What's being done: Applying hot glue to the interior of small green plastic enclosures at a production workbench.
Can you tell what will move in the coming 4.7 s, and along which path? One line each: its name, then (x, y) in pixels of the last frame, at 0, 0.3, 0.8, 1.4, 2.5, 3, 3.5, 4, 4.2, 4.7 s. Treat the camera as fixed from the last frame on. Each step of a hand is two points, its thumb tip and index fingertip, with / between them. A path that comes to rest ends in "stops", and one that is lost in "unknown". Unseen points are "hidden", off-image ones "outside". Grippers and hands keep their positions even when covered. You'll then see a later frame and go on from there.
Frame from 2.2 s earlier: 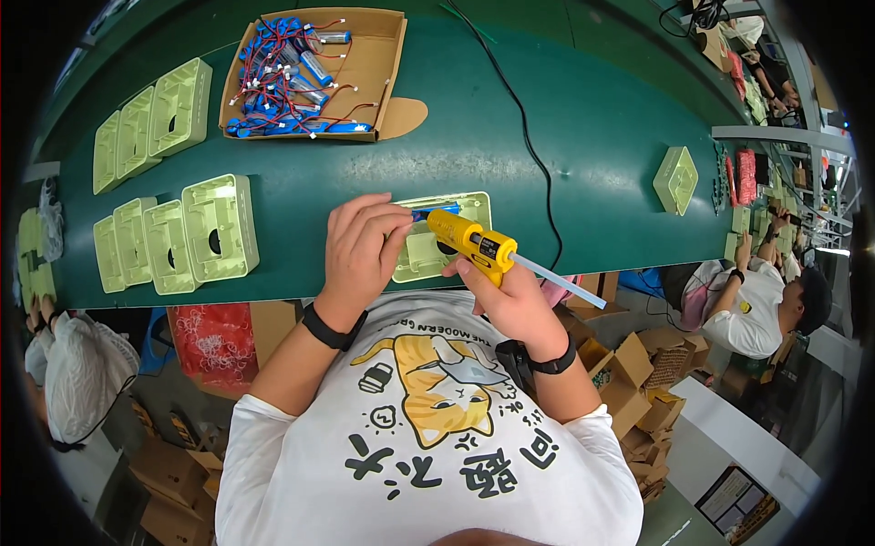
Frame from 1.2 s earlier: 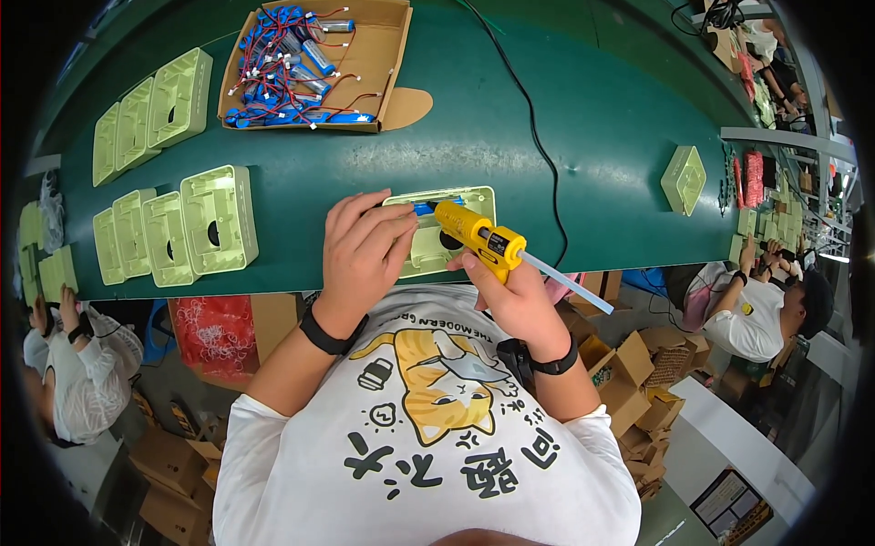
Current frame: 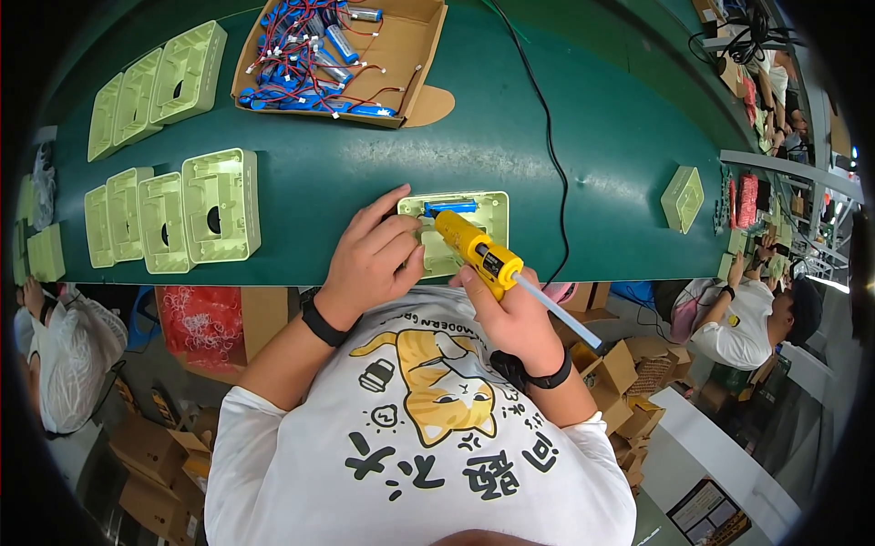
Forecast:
yellow hot glue gun: (477, 250) (476, 247) (481, 246) (509, 255) (543, 257) (584, 306) (593, 277) (548, 224) stops
green plastic enclosure: (453, 233) (455, 234) (456, 235) (462, 245) (452, 242) (544, 178) (679, 133) stops
green plastic enclosure: (163, 224) (163, 224) (163, 224) (163, 224) (163, 224) (163, 224) (163, 224) (192, 224) (247, 248) (447, 252)
green plastic enclosure: (220, 206) (220, 206) (220, 206) (220, 206) (220, 206) (220, 206) (220, 206) (261, 200) (309, 205) (415, 169)
blue battery with wires: (450, 207) (450, 207) (450, 207) (461, 216) (451, 215) (547, 160) (682, 126) stops
left hand: (418, 247)/(409, 245) (415, 246)/(409, 246) (422, 260)/(409, 253) (430, 290)/(430, 282) (422, 281)/(416, 272) (534, 218)/(529, 205) (450, 181)/(453, 176) (217, 225)/(220, 201) (260, 222)/(275, 211) (409, 225)/(398, 222)
right hand: (460, 274)/(462, 277) (461, 273)/(464, 280) (465, 269)/(466, 267) (487, 279)/(487, 264) (524, 275)/(517, 253) (573, 331)/(550, 320) (582, 293)/(560, 284) (535, 237)/(522, 229) stops

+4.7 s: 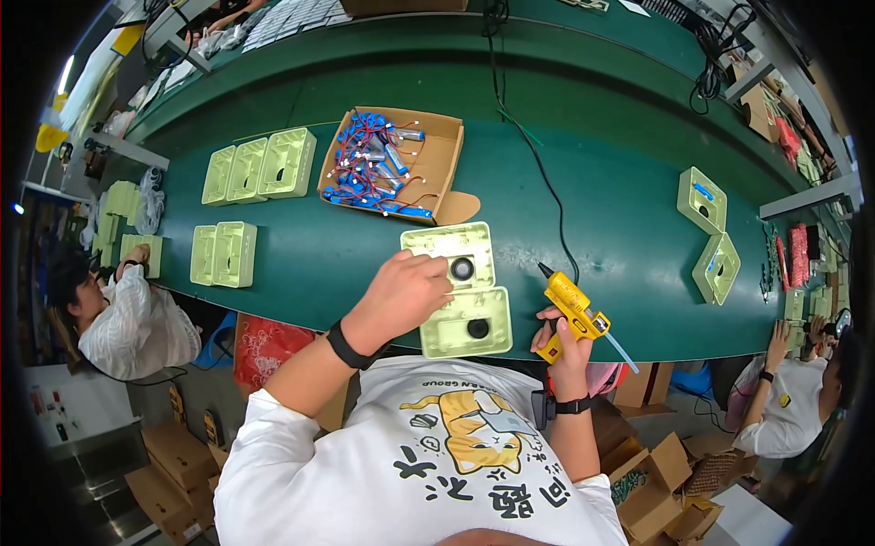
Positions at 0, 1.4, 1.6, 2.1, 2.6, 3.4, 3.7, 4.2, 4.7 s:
yellow hot glue gun: (573, 308) (484, 310) (488, 312) (521, 335) (509, 337) (522, 338) stops
blue battery with wires: hidden (322, 186) (340, 231) (344, 239) (449, 298) (436, 298) (433, 301) (465, 302) (465, 300)
blue battery with wires: hidden (340, 193) (351, 234) stops
left hand: (445, 302)/(435, 298) (356, 191)/(336, 178) (360, 229)/(346, 221) (353, 249)/(353, 217) (438, 317)/(454, 272) (415, 317)/(423, 299) (417, 315)/(418, 302) (442, 319)/(449, 310) (444, 349)/(450, 308)
right hand: (559, 319)/(548, 311) (475, 328)/(486, 332) (481, 331)/(495, 341) (509, 347)/(515, 347) (500, 357)/(513, 359) (509, 349)/(515, 352) (510, 350)/(517, 352) (512, 354)/(516, 355) (505, 353)/(510, 355)

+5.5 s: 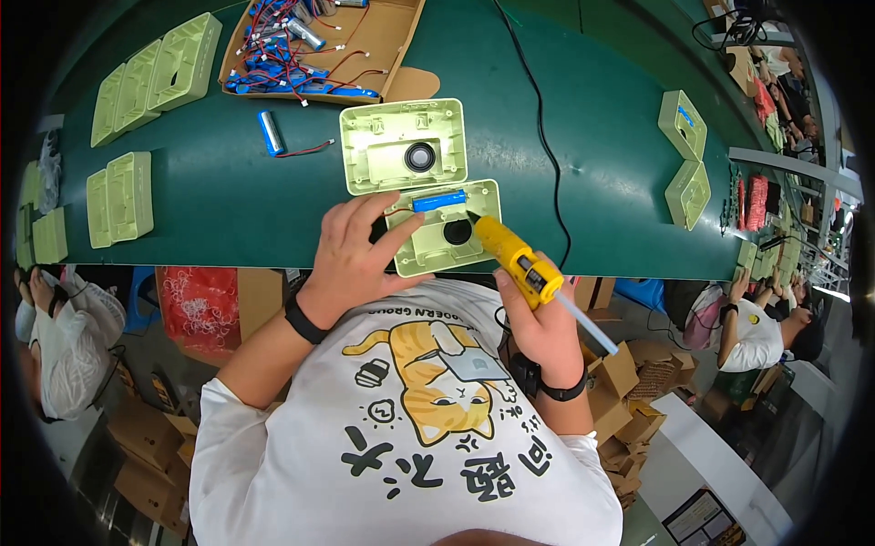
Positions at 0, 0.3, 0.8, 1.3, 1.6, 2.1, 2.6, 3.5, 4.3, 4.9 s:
yellow hot glue gun: (517, 259) (474, 251) (471, 248) (483, 250) (484, 247) (483, 248) (496, 250) (586, 281) (432, 195) (480, 222)
green plastic enclosure: (443, 228) (447, 230) (455, 231) (456, 231) (456, 232) (456, 231) (443, 229) (667, 172) stops
green plastic enclosure: (403, 146) (403, 146) (403, 146) (403, 146) (403, 146) (403, 146) (403, 146) (412, 139) (400, 213) (400, 213)
blue battery with wires: (439, 201) (439, 201) (439, 201) (439, 201) (439, 201) (439, 201) (439, 200) (673, 164) stops
blue battery with wires: (269, 132) (269, 132) (269, 132) (269, 132) (269, 132) (269, 132) (269, 132) (269, 132) (273, 135) (365, 171)
left hand: (421, 272)/(422, 218) (412, 269)/(407, 223) (411, 271)/(409, 230) (412, 269)/(409, 230) (412, 270)/(409, 230) (412, 270)/(407, 230) (399, 273)/(408, 251) (421, 188)/(429, 145) (281, 143)/(262, 130) (361, 181)/(365, 161)
right hand: (497, 280)/(504, 279) (461, 278)/(469, 270) (453, 270)/(464, 269) (461, 269)/(461, 262) (464, 267)/(464, 267) (464, 266)/(468, 268) (478, 272)/(469, 251) (571, 296)/(547, 285) (416, 217)/(416, 231) (463, 240)/(452, 223)

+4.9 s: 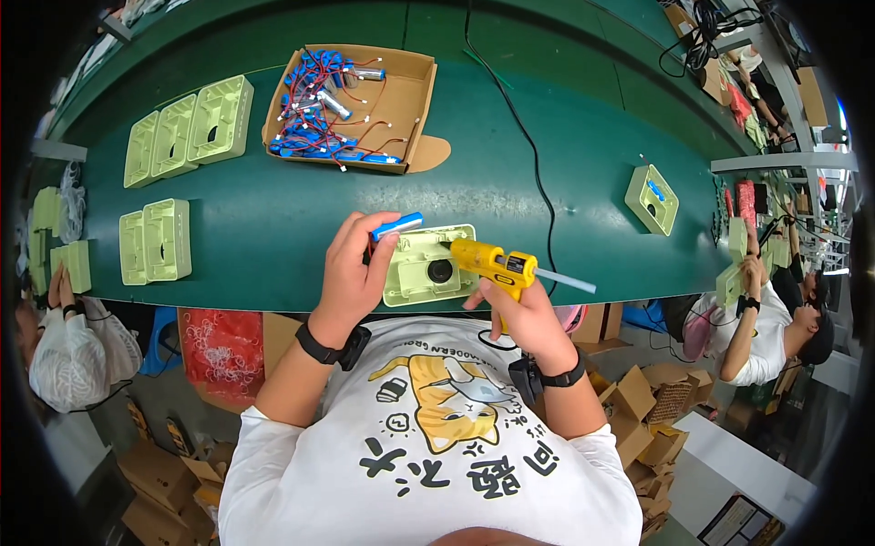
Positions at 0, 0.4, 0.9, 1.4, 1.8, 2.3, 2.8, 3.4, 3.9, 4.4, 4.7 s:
yellow hot glue gun: (492, 265) (480, 280) (484, 280) (485, 276) (488, 277) (486, 279) (484, 283) (487, 282) (502, 281) (472, 285) (469, 287)
green plastic enclosure: (429, 265) (432, 266) (431, 264) (430, 264) (430, 266) (430, 266) (430, 266) (431, 269) (438, 272) (446, 274) (446, 275)
blue battery with wires: (396, 227) (421, 245) (423, 245) (423, 244) (421, 242) (422, 243) (423, 245) (426, 249) (434, 250) stops
left hand: (391, 235)/(394, 218) (410, 258)/(411, 243) (413, 260)/(410, 251) (411, 260)/(412, 250) (395, 262)/(406, 247) (393, 266)/(406, 253) (397, 270)/(411, 254) (408, 312)/(418, 260) (421, 319)/(421, 265) (429, 324)/(411, 276) (430, 323)/(409, 278)
right hand: (480, 281)/(469, 268) (468, 299)/(471, 300) (473, 298)/(474, 299) (472, 291)/(471, 289) (477, 287)/(467, 287) (472, 293)/(464, 289) (472, 302)/(467, 299) (474, 295)/(471, 289) (490, 299)/(487, 292) (456, 307)/(459, 311) (454, 308)/(459, 309)

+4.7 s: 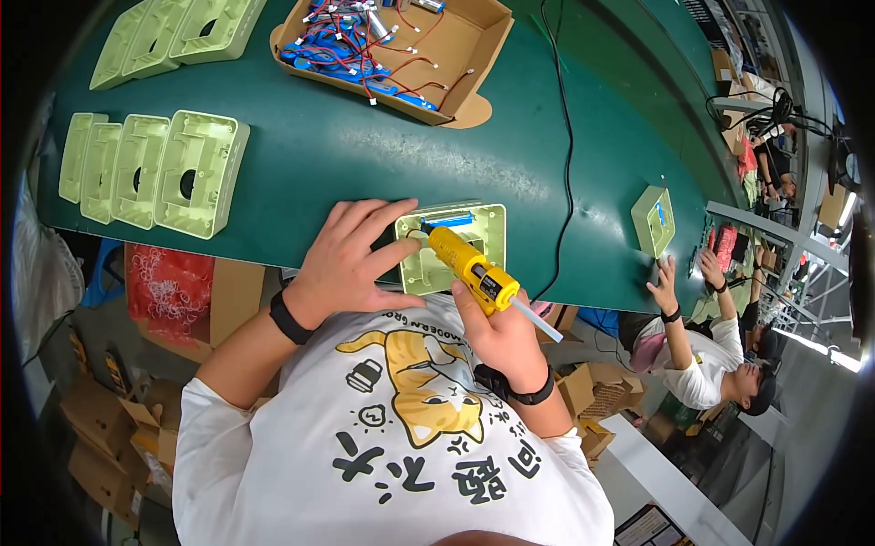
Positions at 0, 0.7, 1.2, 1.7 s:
right hand: (454, 288)/(455, 289) (459, 290)/(458, 292) (469, 285)/(464, 274) (457, 284)/(456, 283)

